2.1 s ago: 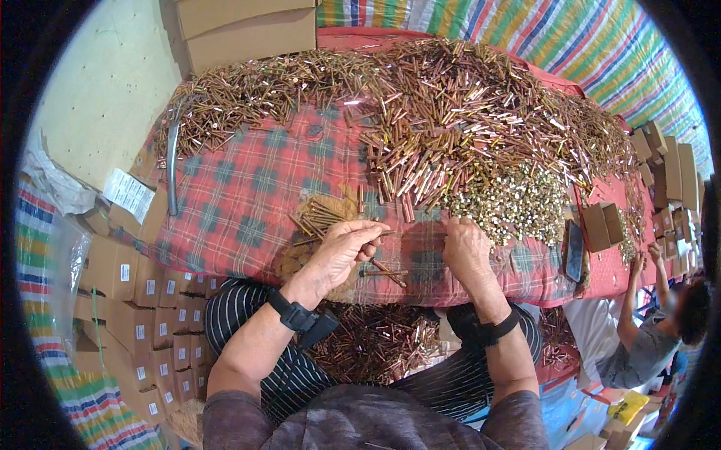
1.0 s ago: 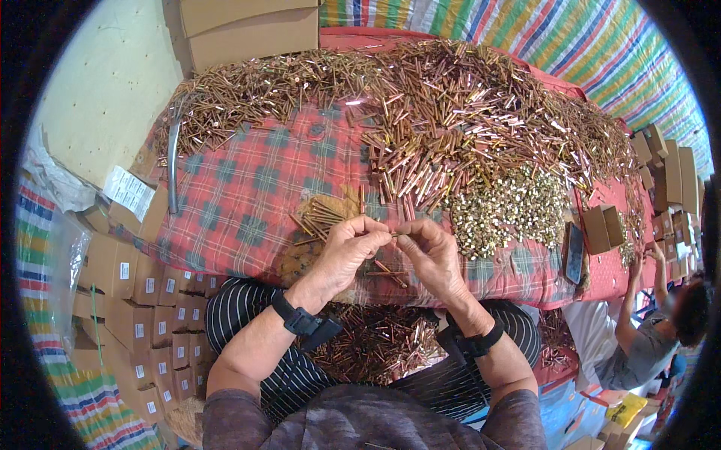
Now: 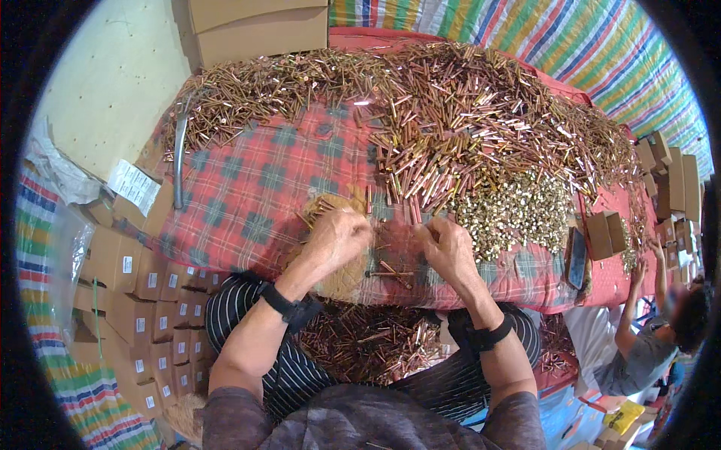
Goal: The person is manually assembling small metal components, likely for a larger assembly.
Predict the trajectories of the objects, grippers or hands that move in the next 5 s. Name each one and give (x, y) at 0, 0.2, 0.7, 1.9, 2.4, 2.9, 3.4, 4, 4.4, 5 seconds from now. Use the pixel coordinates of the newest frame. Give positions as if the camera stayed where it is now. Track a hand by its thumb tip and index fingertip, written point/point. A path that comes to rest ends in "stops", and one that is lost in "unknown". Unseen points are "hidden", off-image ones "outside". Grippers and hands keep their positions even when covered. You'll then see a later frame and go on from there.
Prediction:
thin metal bolt: hidden hidden (391, 223) (374, 222) (394, 228) (398, 233) (395, 230) (400, 236) (394, 241) (392, 243)
copper-coloured metal sleeve: hidden hidden (401, 220) (418, 217) (414, 224) (419, 227) hidden hidden hidden hidden
small brass nut: hidden hidden hidden hidden hidden hidden hidden (412, 235) (400, 240) (396, 244)
left hand: (368, 236)/(364, 230) (371, 205)/(367, 196) (393, 234)/(394, 224) (381, 227)/(379, 226) (391, 231)/(401, 226) (396, 236)/(405, 227) (393, 234)/(397, 233) (393, 237)/(395, 235) (389, 237)/(386, 241) (392, 248)/(387, 250)
right hand: (414, 228)/(424, 236) (418, 222)/(426, 228) (404, 237)/(399, 217) (415, 218)/(419, 204) (419, 222)/(421, 208) (423, 225)/(421, 215) (453, 250)/(460, 246) (419, 236)/(414, 233) (403, 242)/(400, 240) (401, 243)/(407, 255)

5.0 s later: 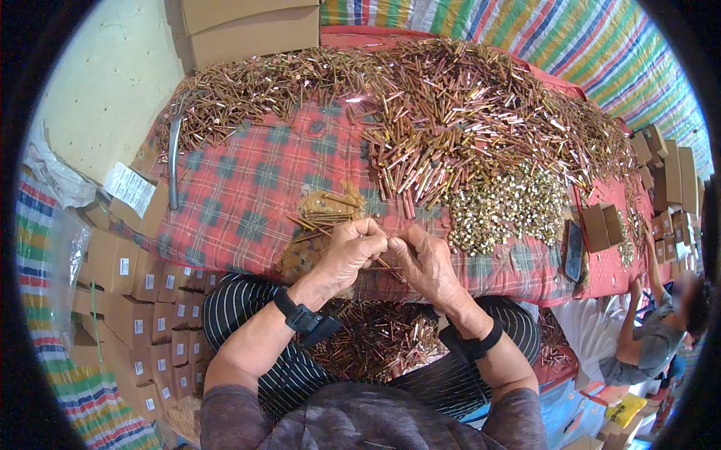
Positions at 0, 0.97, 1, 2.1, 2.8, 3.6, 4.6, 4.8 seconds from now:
copper-coloured metal sleeve: hidden (409, 205) (409, 204) (408, 224) hidden hidden hidden hidden
left hand: (387, 242)/(382, 244) (348, 208)/(350, 204) (345, 211)/(348, 207) (394, 231)/(399, 226) (383, 233)/(386, 231) (381, 233)/(383, 234) (385, 237)/(379, 240) unknown
right hand: (395, 237)/(402, 249) (412, 215)/(422, 214) (410, 214)/(421, 213) (411, 220)/(414, 215) (440, 222)/(441, 219) (398, 238)/(400, 236) (398, 237)/(400, 246) (403, 232)/(400, 247)

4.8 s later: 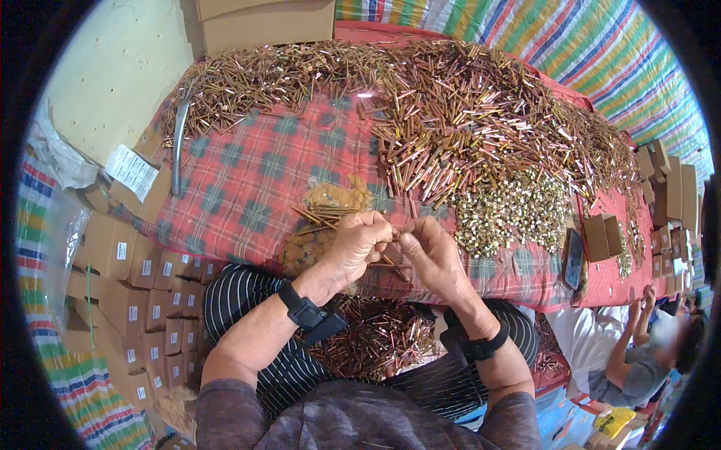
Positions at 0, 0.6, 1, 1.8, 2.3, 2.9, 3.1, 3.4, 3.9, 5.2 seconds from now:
thin metal bolt: hidden hidden hidden (369, 211) (393, 208) (404, 216) (400, 217) (391, 218) (395, 223) (393, 243)
copper-coloured metal sleeve: hidden hidden hidden (400, 212) (419, 203) (423, 213) (409, 215) hidden hidden hidden
right hand: (409, 229)/(405, 245) (416, 224)/(427, 240) (412, 225)/(421, 231) (401, 212)/(408, 199) (421, 203)/(429, 191) (425, 210)/(435, 201) (419, 214)/(422, 208) (441, 230)/(442, 224) (443, 236)/(442, 225) (398, 237)/(395, 247)

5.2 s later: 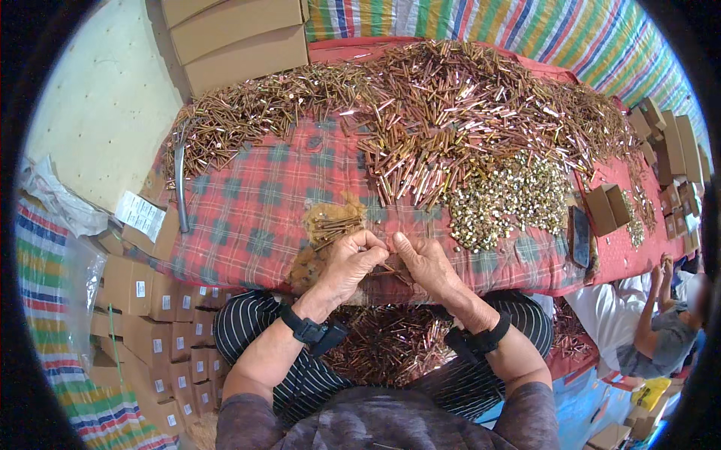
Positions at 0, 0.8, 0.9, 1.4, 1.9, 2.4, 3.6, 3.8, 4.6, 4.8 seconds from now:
thin metal bolt: hidden hidden hidden (348, 220) (392, 220) (386, 223) (381, 230) (383, 229) (384, 244) (379, 247)
copper-coloured metal sleeve: hidden (422, 197) (425, 195) (414, 206) (414, 209) (408, 212) hidden hidden hidden hidden
small brass nut: hidden hidden hidden hidden hidden hidden hidden (396, 224) (389, 243) (384, 245)
left hand: (385, 250)/(383, 249) (340, 230)/(335, 223) (341, 230)/(335, 225) (353, 226)/(345, 220) (386, 227)/(391, 220) (381, 229)/(388, 221) (374, 230)/(377, 230) (377, 231)/(379, 230) (381, 242)/(376, 246) (376, 241)/(370, 243)
right hand: (392, 244)/(393, 255) (424, 206)/(433, 193) (424, 207)/(432, 191) (414, 218)/(417, 194) (409, 213)/(416, 199) (403, 215)/(406, 205) (425, 222)/(427, 215) (399, 229)/(395, 223) (391, 240)/(397, 250) (389, 241)/(396, 248)

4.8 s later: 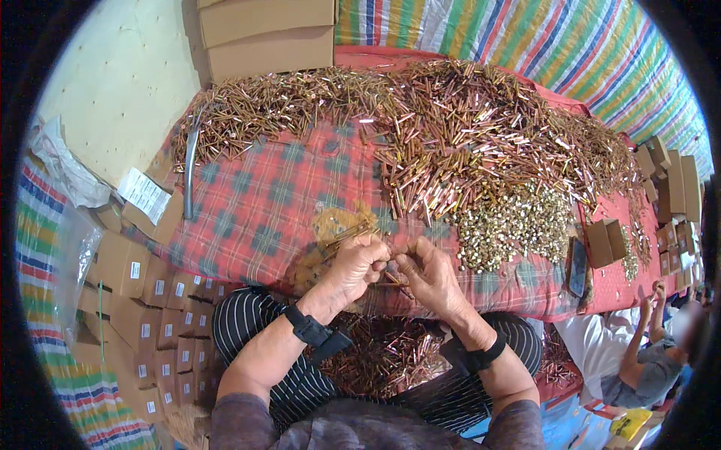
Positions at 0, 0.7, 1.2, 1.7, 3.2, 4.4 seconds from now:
thin metal bolt: hidden hidden hidden (368, 237) (398, 235) (392, 239)
copper-coloured metal sleeve: hidden hidden hidden (425, 218) (431, 228) (404, 232)
left hand: (387, 251)/(381, 253) (388, 254)/(382, 255) (377, 252)/(375, 245) (370, 243)/(363, 234) (381, 234)/(377, 233) (391, 240)/(395, 236)
right hand: (401, 253)/(406, 260) (398, 252)/(400, 259) (420, 225)/(430, 229) (427, 229)/(431, 210) (427, 228)/(435, 220) (403, 240)/(406, 226)

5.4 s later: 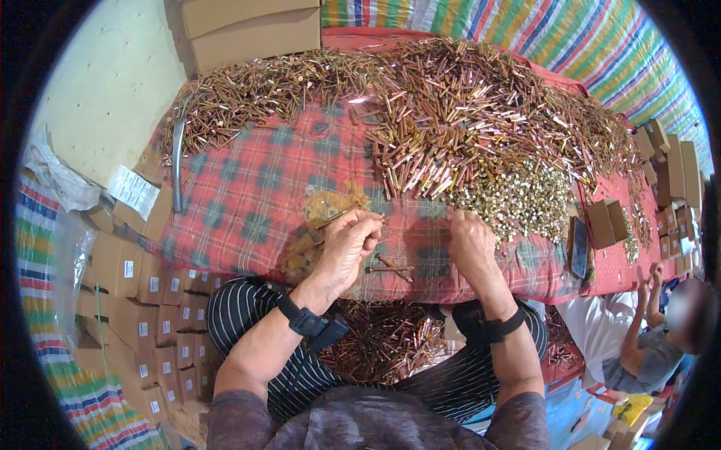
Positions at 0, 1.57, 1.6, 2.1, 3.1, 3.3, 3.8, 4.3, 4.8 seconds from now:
thin metal bolt: (381, 219) (393, 242) (388, 238) hidden hidden hidden hidden hidden hidden
thin metal bolt: hidden hidden hidden hidden (358, 206) (366, 209) (369, 210) (372, 209) (390, 219)
copper-coloured metal sleeve: hidden hidden hidden hidden (394, 216) (393, 217) (396, 220) (388, 225) (418, 209)
left hand: (376, 222)/(377, 221) (389, 240)/(388, 238) (388, 240)/(388, 238) (349, 228)/(346, 216) (345, 196)/(345, 195) (353, 198)/(353, 195) (357, 200)/(356, 197) (357, 206)/(354, 198) (376, 220)/(376, 213)
right hand: (457, 231)/(454, 213) (392, 237)/(401, 235) (391, 237)/(400, 236) (434, 192)/(451, 193) (413, 222)/(410, 212) (412, 223)/(408, 215) (410, 225)/(403, 223) (398, 242)/(396, 214) (413, 212)/(424, 193)

